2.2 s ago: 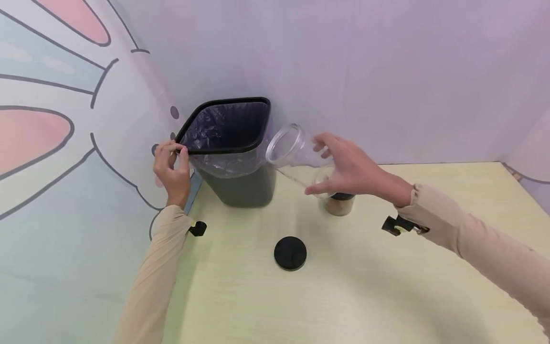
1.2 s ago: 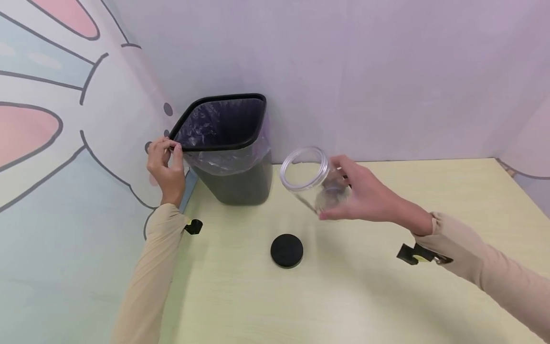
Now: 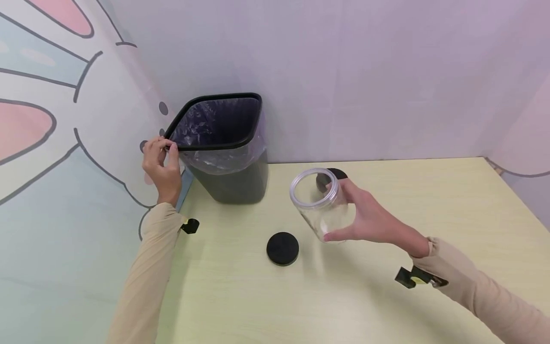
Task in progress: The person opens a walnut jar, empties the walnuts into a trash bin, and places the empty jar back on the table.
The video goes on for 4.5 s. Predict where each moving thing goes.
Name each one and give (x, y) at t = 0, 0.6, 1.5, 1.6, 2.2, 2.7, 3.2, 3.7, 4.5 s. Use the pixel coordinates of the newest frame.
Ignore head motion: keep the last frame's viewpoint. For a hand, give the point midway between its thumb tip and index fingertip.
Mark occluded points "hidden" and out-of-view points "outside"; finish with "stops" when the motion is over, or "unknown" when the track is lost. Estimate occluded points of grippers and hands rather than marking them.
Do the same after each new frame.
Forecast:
large empty clear jar: (321, 204) (328, 217) (328, 245) (329, 246) (331, 254) stops
left hand: (169, 143) (168, 142) (169, 142) (169, 142) (169, 142) (170, 141) (178, 144) (199, 149) (237, 158)
right hand: (327, 215) (333, 228) (334, 254) (334, 255) (335, 261) (334, 262) (345, 262) (357, 242) (361, 216)

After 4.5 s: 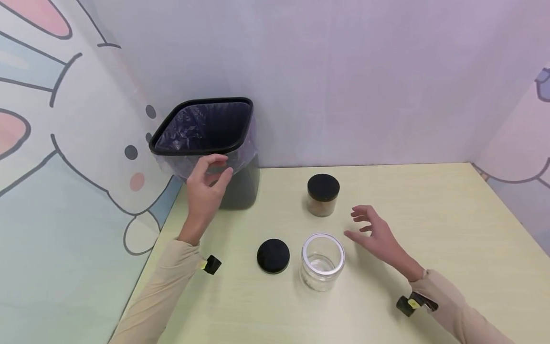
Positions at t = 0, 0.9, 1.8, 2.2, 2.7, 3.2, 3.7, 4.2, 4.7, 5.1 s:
small clear jar of walnuts: (322, 201) (322, 201) (323, 200) (323, 198) (328, 196) (333, 193) (333, 192) (330, 193) stops
black lid of the walnut jar: (323, 186) (323, 186) (324, 186) (322, 187) (325, 187) (326, 185) (321, 185) (315, 188) (309, 188) (309, 189)
left hand: (227, 164) (262, 164) (284, 169) (289, 172) (300, 177) (312, 179) (320, 182) (324, 187) (319, 189) (319, 190)
right hand: (352, 222) (341, 205) (324, 196) (323, 197) (328, 196) (330, 193) (328, 194) (324, 197) stops

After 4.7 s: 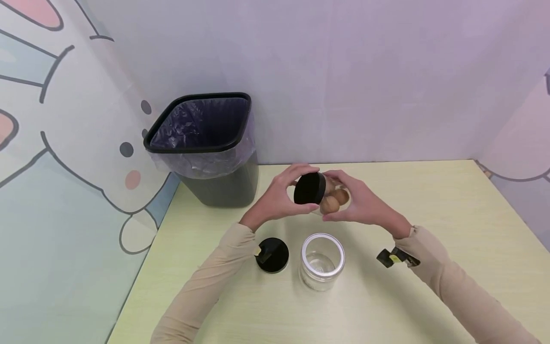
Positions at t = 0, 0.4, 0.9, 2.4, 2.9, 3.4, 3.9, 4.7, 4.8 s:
left hand: (320, 189) (319, 190) (321, 190) (313, 188) (314, 186) (320, 189) (320, 188) (319, 177) (321, 178)

